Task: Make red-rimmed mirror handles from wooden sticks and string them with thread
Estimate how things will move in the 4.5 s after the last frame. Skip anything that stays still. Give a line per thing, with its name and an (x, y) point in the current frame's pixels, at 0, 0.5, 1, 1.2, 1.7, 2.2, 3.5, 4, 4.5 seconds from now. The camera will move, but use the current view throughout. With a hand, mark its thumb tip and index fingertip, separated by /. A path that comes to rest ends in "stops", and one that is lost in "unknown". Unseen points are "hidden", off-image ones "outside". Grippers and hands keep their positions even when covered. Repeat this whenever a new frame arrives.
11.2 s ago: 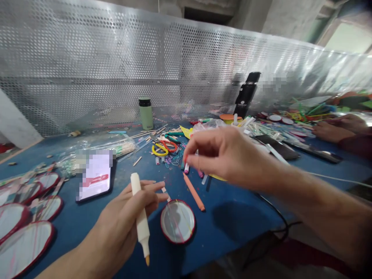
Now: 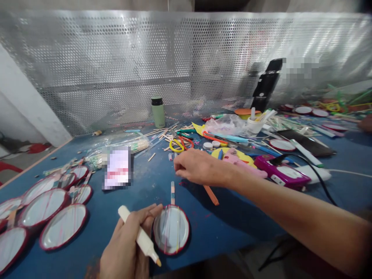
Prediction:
cream marker with orange tip: (139, 235) (137, 233) (139, 203) (148, 169) (151, 184) (153, 187) (141, 177) (134, 174) (131, 172)
red-rimmed mirror with stick handle: (171, 230) (171, 230) (171, 230) (171, 230) (171, 230) (169, 225) (166, 216) stops
red elastic thread: (182, 184) hidden hidden hidden hidden hidden hidden (170, 181) (167, 181)
left hand: (151, 217)/(158, 211) (149, 221)/(157, 211) (154, 187)/(158, 192) (160, 165)/(159, 176) (158, 181)/(157, 190) (157, 185)/(158, 193) (151, 170)/(149, 181) (152, 168)/(151, 183) (150, 167)/(149, 179)
right hand: (178, 171)/(178, 173) (184, 181)/(183, 183) (182, 169)/(180, 175) (183, 174)/(182, 180) (178, 208)/(198, 210) (178, 206)/(192, 211) (184, 174)/(183, 177) (170, 181)/(169, 174) (168, 183)/(167, 176)

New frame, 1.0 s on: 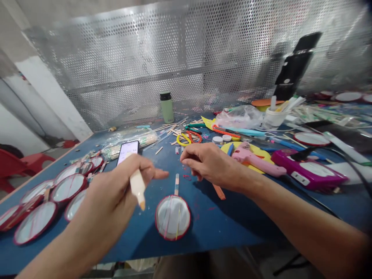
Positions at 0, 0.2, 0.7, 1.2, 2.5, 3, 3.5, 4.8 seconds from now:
cream marker with orange tip: (138, 186) (149, 157) (154, 173) (156, 175) (143, 165) (136, 161) (134, 159) (130, 157)
red-rimmed mirror with stick handle: (173, 218) (173, 218) (173, 218) (170, 213) (167, 204) stops
left hand: (152, 172)/(157, 178) (161, 154)/(160, 165) (161, 171)/(160, 179) (160, 174)/(161, 181) (153, 158)/(152, 170) (153, 156)/(152, 170) (151, 155)/(151, 167) (148, 154)/(150, 166)
right hand: (186, 160)/(184, 166) (186, 165)/(185, 171) (180, 198)/(200, 201) (181, 196)/(195, 202) (188, 166)/(187, 169) (172, 171)/(171, 164) (170, 172)/(169, 166) (169, 171)/(174, 174)

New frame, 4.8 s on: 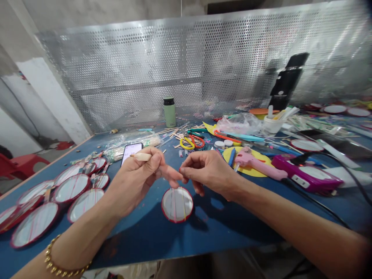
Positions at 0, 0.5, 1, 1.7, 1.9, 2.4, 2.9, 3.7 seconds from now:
cream marker with orange tip: (145, 157) (147, 158) (148, 158) (145, 157) (140, 156) (144, 158) (141, 153) (144, 206)
red elastic thread: (181, 174) (178, 174) (178, 173) (178, 175) (178, 171) (193, 178) (235, 204) (188, 211)
left hand: (162, 154)/(164, 166) (161, 157)/(164, 169) (162, 155)/(164, 168) (158, 155)/(161, 167) (156, 155)/(155, 168) (161, 159)/(158, 174) (160, 150)/(159, 161) (145, 202)/(152, 206)
right hand: (179, 172)/(184, 175) (174, 174)/(181, 176) (178, 170)/(183, 172) (179, 176)/(180, 177) (188, 170)/(181, 172) (206, 178)/(209, 185) (223, 200)/(194, 143) (193, 209)/(170, 197)

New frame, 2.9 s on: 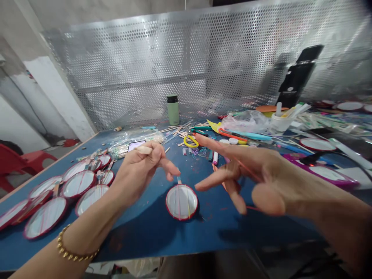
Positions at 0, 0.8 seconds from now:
cream marker with orange tip: (146, 150) (149, 203)
red elastic thread: (244, 205) (192, 209)
left hand: (165, 147)/(164, 159) (149, 199)/(157, 204)
right hand: (232, 200)/(200, 141) (198, 207)/(175, 195)

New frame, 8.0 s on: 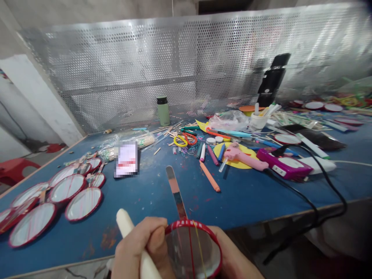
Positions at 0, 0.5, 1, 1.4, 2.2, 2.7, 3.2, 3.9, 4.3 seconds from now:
cream marker with orange tip: hidden hidden (158, 240) (147, 192) (157, 161) (160, 166) (160, 167) (161, 175) (161, 177)
red-rimmed mirror with stick handle: hidden hidden (181, 238) (167, 207) (169, 179) (170, 186) (172, 186) (176, 194) (175, 196)
red elastic thread: hidden hidden (181, 236) (167, 210) (168, 182) (167, 184) (171, 185) (172, 200) (171, 203)

